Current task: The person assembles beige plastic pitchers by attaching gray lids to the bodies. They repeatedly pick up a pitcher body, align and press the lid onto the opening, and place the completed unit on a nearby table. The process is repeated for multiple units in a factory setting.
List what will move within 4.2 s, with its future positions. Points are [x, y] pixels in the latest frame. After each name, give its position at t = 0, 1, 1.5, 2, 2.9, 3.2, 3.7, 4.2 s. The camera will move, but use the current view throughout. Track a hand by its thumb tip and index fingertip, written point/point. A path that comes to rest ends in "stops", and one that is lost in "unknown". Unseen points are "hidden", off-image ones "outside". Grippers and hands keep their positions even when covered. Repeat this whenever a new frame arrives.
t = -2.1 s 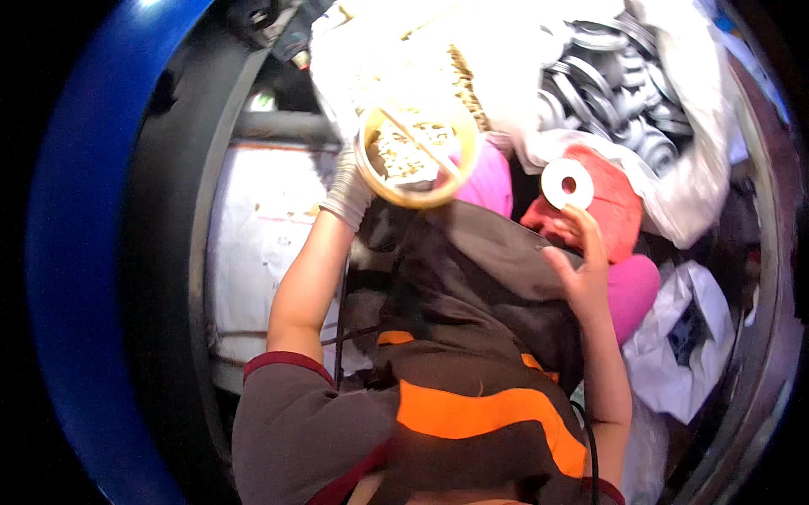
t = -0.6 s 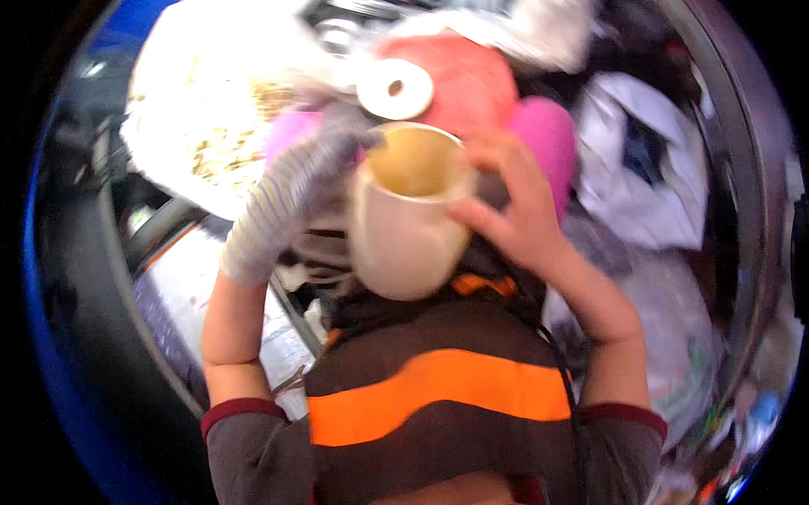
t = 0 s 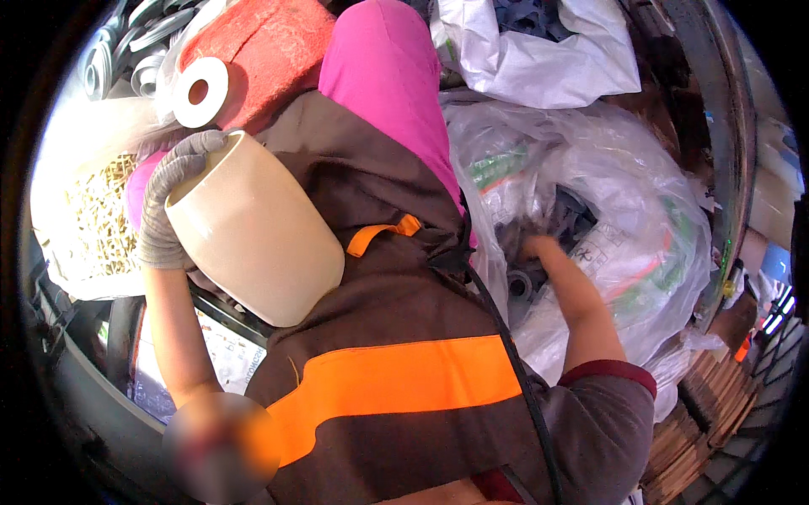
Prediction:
beige pitcher body: [257, 231] [258, 241] [261, 244] [260, 244] [258, 246] [257, 245] [266, 248] [275, 247]
gray pitcher top with spout and handle: hidden [522, 136] [507, 185] [499, 168] [484, 139] [493, 114] [277, 27] [220, 113]
left hand: [190, 158]/[217, 137] [195, 168]/[221, 143] [196, 172]/[222, 146] [197, 169]/[229, 139] [194, 177]/[220, 150] [189, 171]/[219, 142] [164, 159]/[218, 137] [208, 180]/[227, 155]
right hand: [527, 243]/[542, 237] [568, 88]/[550, 97] [491, 150]/[502, 137] [505, 156]/[513, 147] [510, 152]/[508, 129] [524, 122]/[523, 108] outside [277, 57]/[278, 74]

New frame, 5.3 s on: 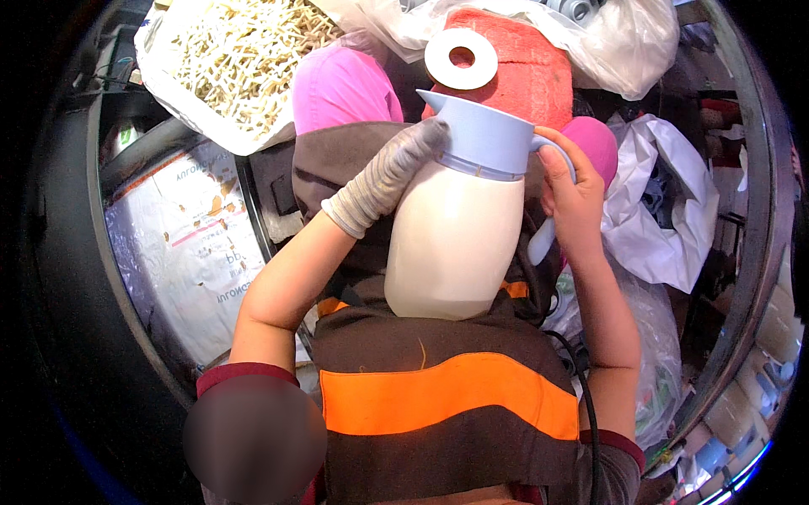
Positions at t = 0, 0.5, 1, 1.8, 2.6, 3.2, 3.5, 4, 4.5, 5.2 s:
beige pitcher body: [455, 240] [457, 260] [497, 252] [521, 88] [513, 85] [523, 94] [544, 105] [486, 140] [351, 66] [463, 43]
gray pitcher top with spout and handle: [483, 136] [485, 161] [560, 169] [558, 29] [537, 19] [554, 33] [638, 58] [428, 45] [219, 67] [317, 56]
thick white ring: [461, 58] [461, 58] [465, 58] outside outside outside outside [479, 55] stops
left hand: [434, 115]/[475, 126] [471, 174]/[484, 146] [496, 86]/[492, 34] unknown
right hand: [546, 149]/[534, 135] [549, 160]/[528, 165] [601, 190]/[598, 224] [614, 81]/[605, 62] [581, 95]/[600, 86] [604, 102]/[612, 99] [654, 129]/[643, 125] [512, 40]/[506, 54] outside [608, 139]/[633, 126]

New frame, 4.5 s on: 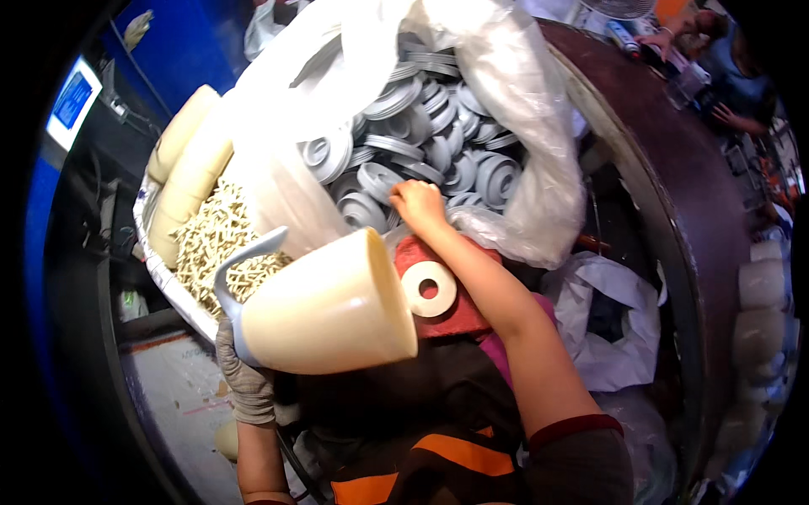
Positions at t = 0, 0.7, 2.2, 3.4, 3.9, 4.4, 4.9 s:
beige pitcher body: [331, 307] [414, 312] [440, 349] [745, 279] [740, 180] stops
gray pitcher top with spout and handle: [238, 326] [311, 327] [399, 238] [784, 233] [759, 156] stops
round gray screw cap: hidden [510, 306] [562, 434] hidden hidden hidden hidden
left hand: [224, 324]/[242, 303] [289, 313]/[315, 297] [355, 279]/[396, 276] [429, 357]/[434, 350] [417, 350]/[422, 347] [395, 333]/[404, 335] [248, 393]/[237, 387]
right hand: [397, 200]/[403, 192] [518, 362]/[532, 354] [536, 453]/[588, 412] [773, 345]/[758, 320] [574, 313]/[578, 302] [483, 329]/[488, 329] [500, 319]/[501, 310]

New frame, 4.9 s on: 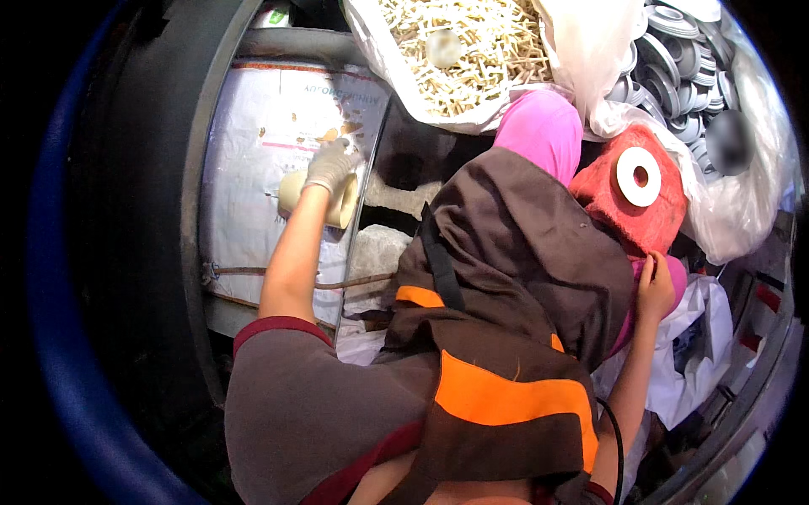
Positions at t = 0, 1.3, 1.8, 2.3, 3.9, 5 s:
beige pitcher body: [316, 199] [662, 246] [626, 162] [689, 290] [565, 272] [555, 288]
beige plastic sprue: hidden hidden hidden [727, 301] [664, 270] hidden
left hand: [358, 153]/[348, 142] [664, 184]/[663, 155] [596, 74]/[604, 84] [678, 185]/[684, 186] [678, 263]/[659, 259] outside
right hand: [650, 258]/[654, 253] [636, 281]/[623, 269] [663, 315]/[658, 288] [689, 311]/[690, 283] [627, 301]/[649, 278] [629, 297]/[623, 287]

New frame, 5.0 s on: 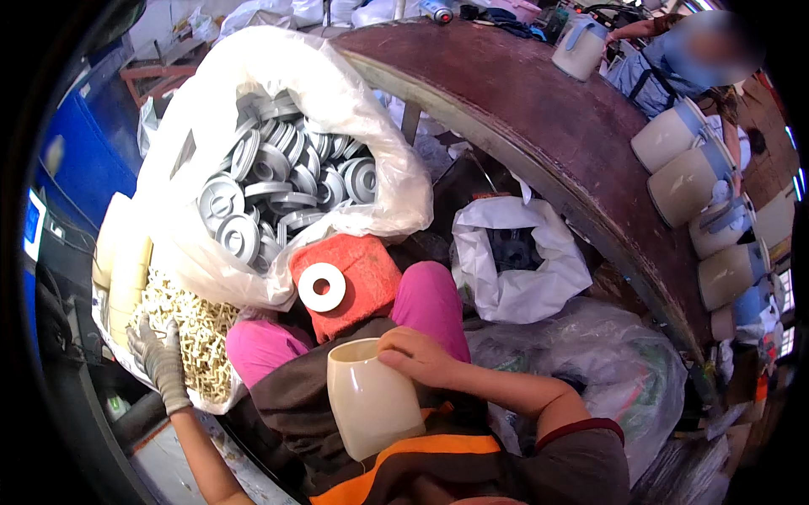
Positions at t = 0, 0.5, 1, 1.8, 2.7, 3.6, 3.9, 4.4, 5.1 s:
thick white ring: [321, 287] [321, 287] [321, 287] [321, 287] [321, 287] [321, 287] [321, 287] [324, 286] [290, 215]
beige pitcher body: [374, 398] [355, 395] [356, 406] [368, 405] [372, 404] [368, 412] [365, 411] [386, 410] [351, 297]
gray pitcher top with spout and handle: hidden hidden [505, 390] [505, 353] [345, 327] [346, 352] [343, 355] [379, 352] [326, 261]
left hand: [168, 321]/[155, 316] [326, 328]/[345, 325] [334, 351]/[334, 346] [344, 349]/[357, 341] [294, 330]/[337, 325] [329, 365]/[348, 342] [338, 369]/[348, 340] [332, 297]/[322, 267] [321, 237]/[305, 174]
right hand: [384, 355]/[384, 352] [464, 351]/[465, 360] [490, 400]/[492, 399] [518, 375]/[524, 363] [380, 313]/[371, 306] [382, 332]/[371, 322] [378, 333]/[368, 329] [413, 328]/[442, 344] [360, 267]/[359, 248]

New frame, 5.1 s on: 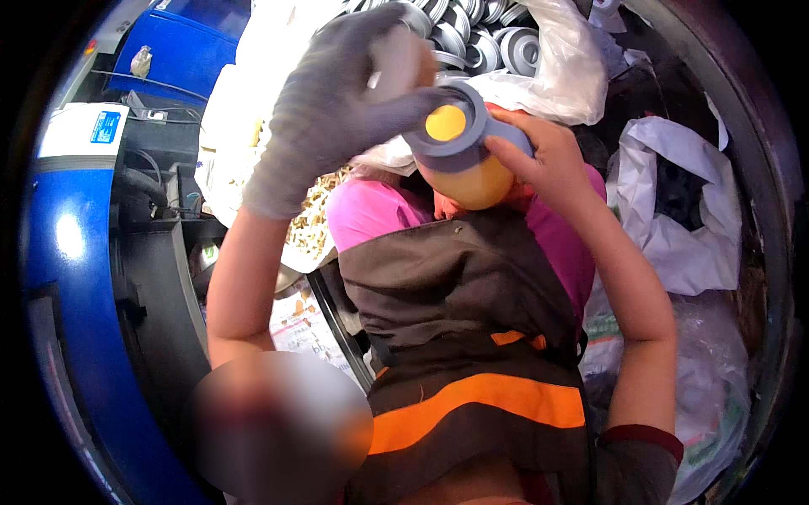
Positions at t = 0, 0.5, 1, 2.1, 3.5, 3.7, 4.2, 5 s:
thick white ring: [399, 66] [445, 90] [466, 104] [436, 162] hidden hidden hidden hidden
beige pitcher body: [473, 179] [470, 177] [470, 185] [417, 230] [400, 186] [401, 186] [411, 206] [417, 221]
gray pitcher top with spout and handle: [447, 128] [450, 138] [494, 143] [345, 195] [317, 225] [319, 229] [336, 237] [299, 234]
round gray screw cap: hidden hidden hidden hidden [467, 134] [471, 125] [474, 178] [539, 210]
left hand: [434, 94]/[411, 10] [477, 112]/[462, 33] [493, 133]/[488, 62] [344, 199]/[360, 185] [296, 225]/[315, 209] [295, 229]/[318, 209] [314, 227]/[335, 210] [276, 239]/[302, 209]
right hand: [491, 144]/[497, 120] [509, 164]/[524, 151] [519, 166]/[534, 154] [435, 105]/[440, 117] [464, 154]/[456, 125] [467, 136]/[468, 111] [483, 196]/[474, 134] [516, 185]/[498, 175]

